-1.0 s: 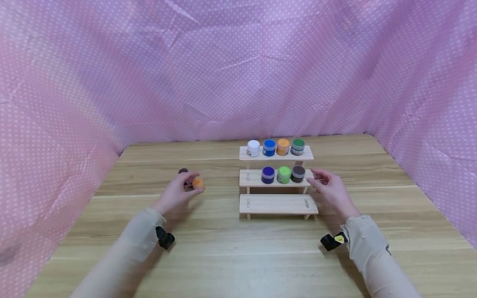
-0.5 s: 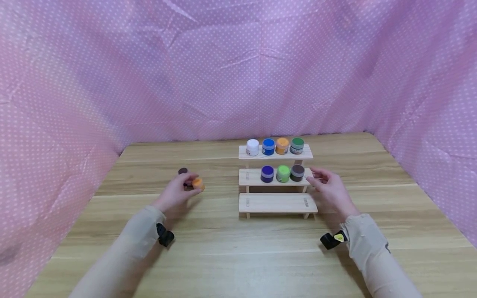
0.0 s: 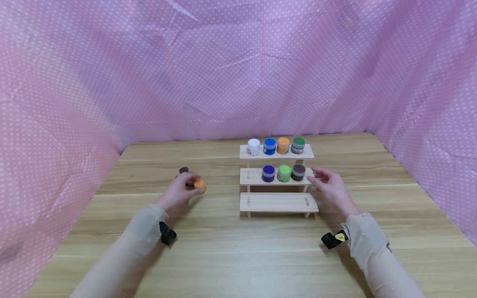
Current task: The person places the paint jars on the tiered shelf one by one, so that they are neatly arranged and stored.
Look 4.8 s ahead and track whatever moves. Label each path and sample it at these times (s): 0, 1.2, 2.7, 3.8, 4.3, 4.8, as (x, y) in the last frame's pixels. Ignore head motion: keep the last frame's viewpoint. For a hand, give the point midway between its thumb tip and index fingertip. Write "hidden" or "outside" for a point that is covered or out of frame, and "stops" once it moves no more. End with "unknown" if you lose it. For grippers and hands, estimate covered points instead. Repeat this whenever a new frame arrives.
orange paint jar: (200, 185) (203, 190) (224, 166) (252, 169) stops
left hand: (198, 185) (202, 189) (224, 163) (253, 166) (254, 168) (254, 171)

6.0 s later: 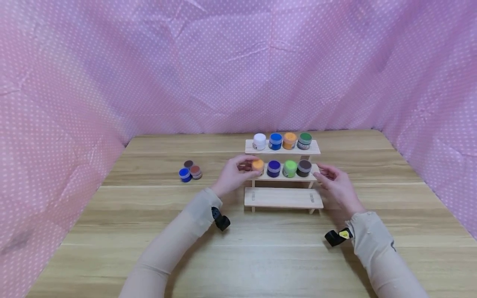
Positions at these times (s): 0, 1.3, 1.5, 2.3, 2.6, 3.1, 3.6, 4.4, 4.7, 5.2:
left hand: (259, 166) (240, 177) (231, 177) (194, 167) (178, 161) (173, 161) (177, 165) (183, 177) (183, 179) (178, 178)

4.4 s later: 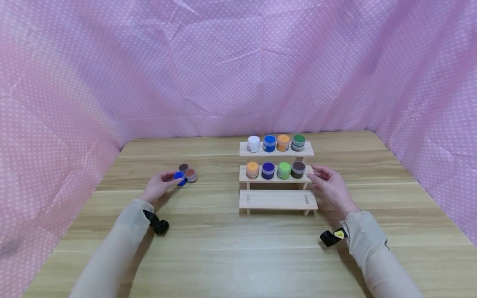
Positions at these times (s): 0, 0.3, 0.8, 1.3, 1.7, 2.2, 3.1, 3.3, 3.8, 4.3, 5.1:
dark blue paint jar: (180, 178) (180, 180) (177, 179) (174, 177) (172, 173) (170, 158) (207, 156) (216, 155) (251, 159) (281, 177) (295, 204)
left hand: (177, 176) (177, 179) (173, 178) (169, 176) (168, 172) (167, 157) (203, 153) (213, 152) (249, 157) (281, 175) (297, 205)

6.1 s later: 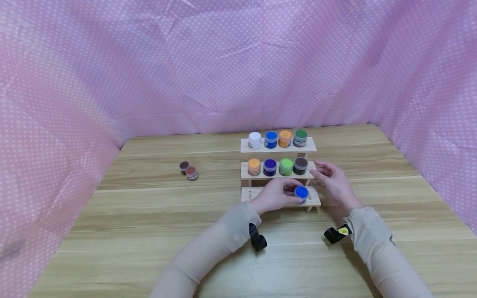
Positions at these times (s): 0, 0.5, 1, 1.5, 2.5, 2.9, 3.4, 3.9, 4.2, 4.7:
left hand: (304, 195) (305, 193) (304, 192) (290, 192) (228, 190) (201, 178) (187, 166) (188, 170) stops

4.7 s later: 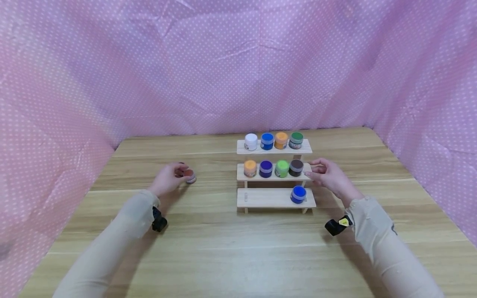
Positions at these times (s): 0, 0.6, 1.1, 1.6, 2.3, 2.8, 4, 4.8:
reddish-brown paint jar: (190, 176) (194, 179) (200, 181) (200, 182) (202, 177) (205, 172) (227, 159) (257, 173)
left hand: (186, 174) (191, 178) (197, 180) (199, 181) (199, 178) (202, 170) (224, 156) (259, 172)

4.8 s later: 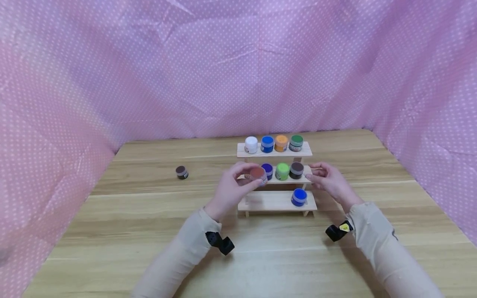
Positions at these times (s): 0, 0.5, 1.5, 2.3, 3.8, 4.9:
reddish-brown paint jar: (258, 175) (273, 199) (284, 200) stops
left hand: (260, 174) (276, 201) (288, 202) (289, 200) (250, 199) (199, 193)

